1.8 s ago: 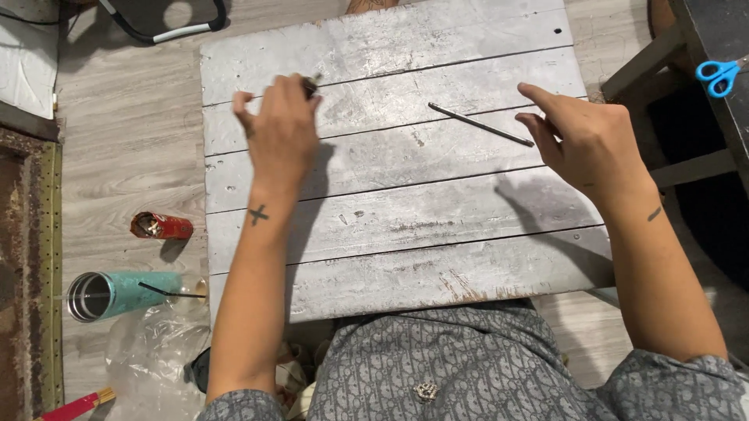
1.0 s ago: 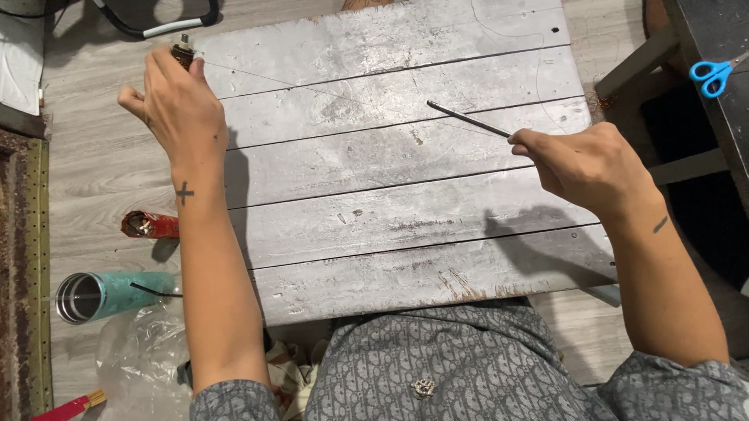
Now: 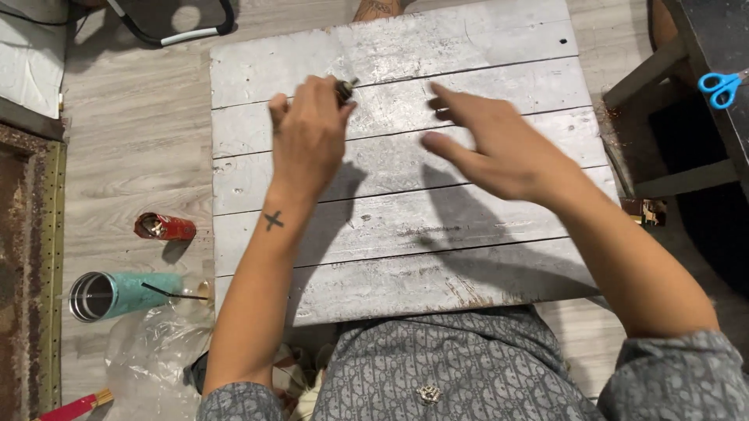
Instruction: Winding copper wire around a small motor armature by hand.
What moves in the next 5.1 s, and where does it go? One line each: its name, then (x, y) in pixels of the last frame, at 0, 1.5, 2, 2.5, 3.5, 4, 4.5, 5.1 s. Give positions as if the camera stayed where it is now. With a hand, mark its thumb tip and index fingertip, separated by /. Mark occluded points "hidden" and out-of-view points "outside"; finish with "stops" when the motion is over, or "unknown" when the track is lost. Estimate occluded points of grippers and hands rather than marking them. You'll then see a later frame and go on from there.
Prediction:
small motor armature with copper windings: (336, 96) (404, 146) (388, 118) (403, 162) (386, 135) (388, 156) (384, 127) (400, 170)
thin copper wire strand: (392, 89) (419, 135) (397, 138) (428, 133) (398, 136) (414, 140) (405, 146) (420, 142)
left hand: (355, 99)/(337, 85) (389, 140)/(397, 126) (395, 136)/(382, 103) (409, 177)/(409, 145) (398, 150)/(388, 130) (399, 168)/(399, 148) (390, 143)/(382, 123) (403, 185)/(403, 169)
right hand: (426, 141)/(431, 83) (425, 143)/(423, 147) (408, 161)/(404, 166) (447, 122)/(434, 130) (428, 147)/(420, 146) (432, 145)/(427, 153) (423, 154)/(420, 156) (442, 130)/(432, 139)

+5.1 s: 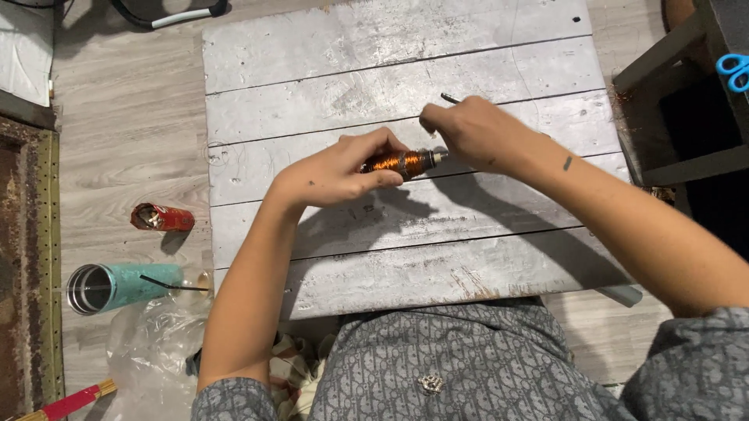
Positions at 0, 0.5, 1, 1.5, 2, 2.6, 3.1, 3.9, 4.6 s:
small motor armature with copper windings: (400, 163) (383, 116) (395, 168) (382, 139) (377, 113) (390, 131) (399, 156) (393, 159) (379, 129)
thin copper wire strand: (421, 132) (405, 148) (413, 135) (416, 140) (400, 138) (397, 140) (421, 127) (410, 127) (396, 149)
left hand: (403, 177)/(403, 161) (385, 133)/(380, 112) (398, 177)/(396, 165) (387, 150)/(394, 139) (383, 126)/(382, 114) (397, 147)/(395, 131) (407, 175)/(410, 153) (397, 175)/(401, 151) (384, 145)/(390, 121)
right hand: (444, 120)/(433, 129) (424, 168)/(417, 168) (447, 130)/(434, 129) (419, 144)/(421, 154) (429, 152)/(408, 144) (418, 146)/(409, 150) (436, 129)/(433, 124) (432, 121)/(427, 122) (410, 151)/(410, 168)

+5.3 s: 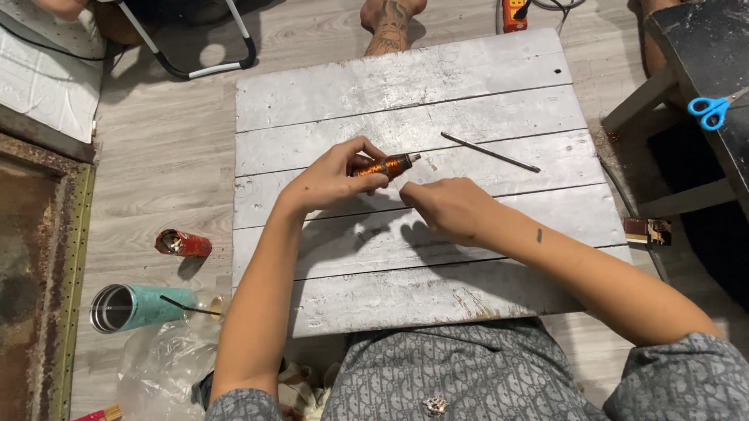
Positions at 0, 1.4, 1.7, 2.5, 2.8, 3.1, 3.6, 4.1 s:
small motor armature with copper windings: (382, 168) (385, 159) (394, 197) (404, 209) (393, 164) (404, 207) (396, 185) (392, 162)
thin copper wire strand: (399, 188) (397, 174) (408, 182) (416, 182) (408, 186) (417, 182) (423, 187) (409, 178)
left hand: (387, 182)/(386, 163) (387, 174)/(384, 156) (396, 203)/(402, 188) (405, 218)/(405, 204) (395, 177)/(395, 160) (405, 217)/(409, 204) (399, 195)/(403, 179) (396, 175)/(396, 156)
right hand: (422, 201)/(413, 202) (416, 184)/(408, 185) (422, 182)/(424, 182) (431, 169)/(426, 171) (418, 194)/(416, 200) (432, 170)/(420, 170) (427, 192)/(428, 194) (420, 187)/(417, 189)

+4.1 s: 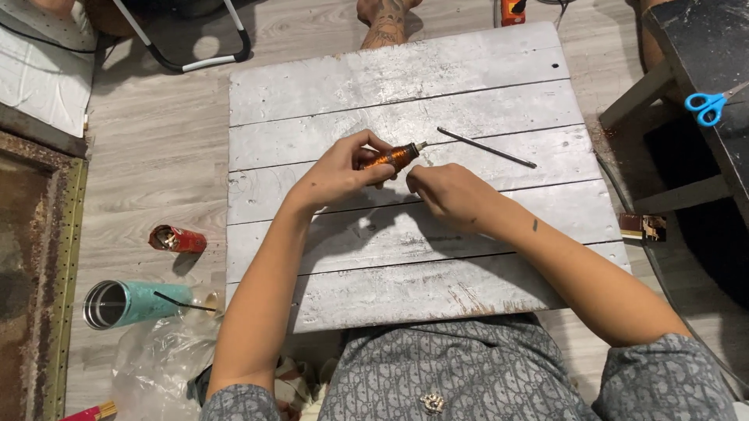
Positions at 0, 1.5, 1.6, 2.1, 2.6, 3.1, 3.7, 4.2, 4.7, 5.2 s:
small motor armature with copper windings: (390, 159) (398, 199) (403, 213) (392, 169) (391, 169) (388, 150) (382, 148) (360, 137) (405, 214) (396, 161)
thin copper wire strand: (406, 175) (417, 182) (421, 179) (409, 183) (413, 183) (406, 183) (404, 190) (406, 160) (423, 183) (413, 173)
left hand: (393, 172)/(393, 154) (400, 208)/(407, 195) (403, 220)/(410, 208) (395, 178)/(397, 164) (400, 177)/(395, 166) (390, 157)/(389, 144) (384, 150)/(385, 143) (358, 132)/(369, 129) (406, 215)/(409, 209) (398, 167)/(396, 161)
right hand: (418, 185)/(415, 187) (432, 180)/(428, 181) (438, 166)/(435, 172) (418, 189)/(419, 193) (428, 186)/(425, 192) (415, 194)/(409, 200) (424, 202)/(413, 208) (438, 167)/(425, 185) (434, 163)/(431, 170) (426, 176)/(417, 178)

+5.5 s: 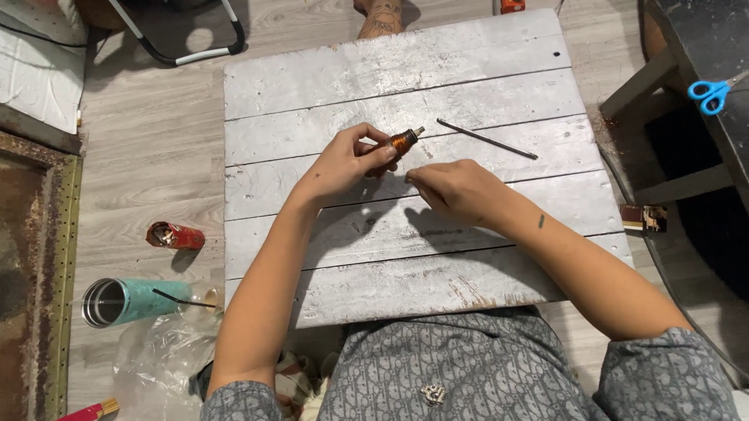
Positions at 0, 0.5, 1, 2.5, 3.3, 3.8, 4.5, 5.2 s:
small motor armature with copper windings: (392, 147) (405, 212) (396, 152) (396, 158) (398, 162) (392, 141) (385, 139) (375, 130)
thin copper wire strand: (406, 173) (418, 196) (417, 171) (417, 172) (419, 173) (411, 172) (408, 177) (404, 167)
left hand: (393, 153)/(392, 145) (408, 212)/(412, 204) (398, 159)/(401, 146) (402, 165)/(398, 153) (403, 167)/(395, 159) (398, 147)/(391, 139) (393, 145)/(384, 137) (383, 132)/(378, 129)
right hand: (418, 179)/(413, 182) (429, 187)/(424, 195) (423, 173)/(428, 190) (434, 184)/(426, 184) (425, 178)/(432, 184) (429, 189)/(423, 192) (426, 199)/(424, 198) (437, 191)/(422, 181)

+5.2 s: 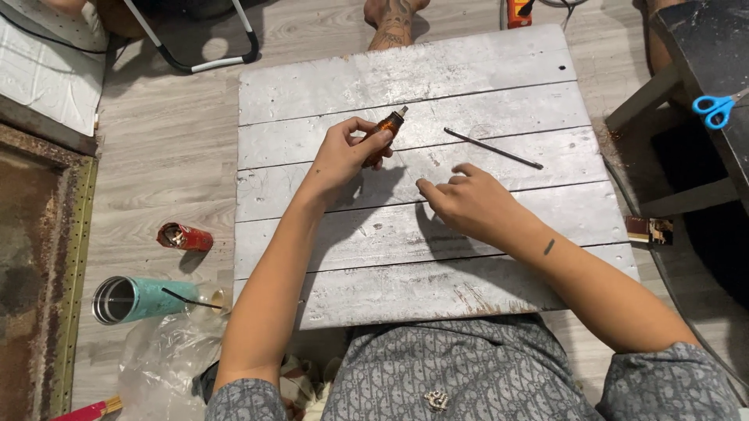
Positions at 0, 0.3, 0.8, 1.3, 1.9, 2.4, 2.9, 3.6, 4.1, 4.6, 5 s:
small motor armature with copper windings: (382, 132) (365, 119) (365, 117) (392, 133) (412, 179) (410, 164) (413, 205) (414, 173) (423, 200) (407, 161) (427, 212)
thin copper wire strand: (410, 170) (412, 143) (456, 107) (418, 148) (436, 171) (427, 171) (428, 181) (433, 188) (431, 183) (429, 179) (438, 189)
left hand: (390, 134)/(384, 132) (377, 119)/(370, 118) (376, 120)/(368, 119) (405, 139)/(395, 131) (420, 189)/(419, 174) (421, 181)/(410, 163) (419, 214)/(415, 200) (422, 183)/(417, 172) (433, 211)/(425, 197) (414, 170)/(414, 164) (434, 223)/(427, 210)
right hand: (441, 194)/(428, 183) (442, 181)/(433, 156) (566, 87)/(587, 44) (415, 166)/(424, 140) (444, 180)/(432, 182) (443, 173)/(441, 179) (443, 168)/(440, 173) (449, 192)/(441, 200) (447, 174)/(442, 177) (453, 192)/(437, 185) (449, 183)/(452, 185)

